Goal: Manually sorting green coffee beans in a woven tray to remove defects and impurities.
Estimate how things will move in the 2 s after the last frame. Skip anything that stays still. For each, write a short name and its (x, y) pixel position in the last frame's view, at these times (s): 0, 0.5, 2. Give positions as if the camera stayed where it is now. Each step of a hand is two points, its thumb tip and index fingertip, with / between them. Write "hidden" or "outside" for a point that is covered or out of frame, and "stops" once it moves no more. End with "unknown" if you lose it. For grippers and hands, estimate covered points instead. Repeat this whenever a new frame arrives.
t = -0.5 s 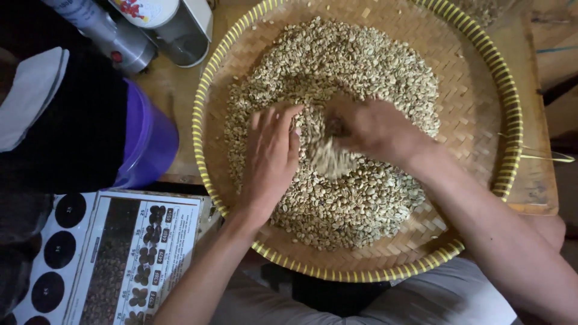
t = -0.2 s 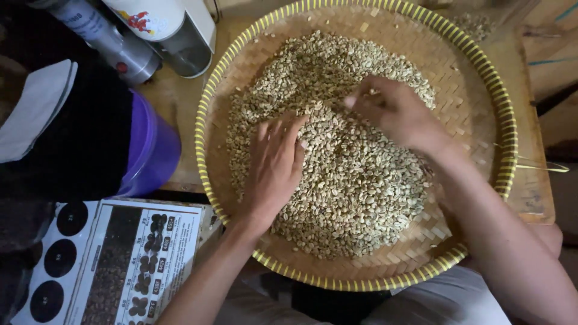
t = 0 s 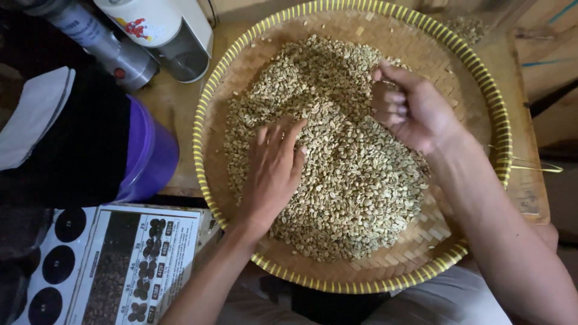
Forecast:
left hand: (301, 147)/(306, 120) (308, 151)/(310, 122) (311, 162)/(311, 126)
right hand: (384, 63)/(373, 76) (415, 49)/(398, 37) outside

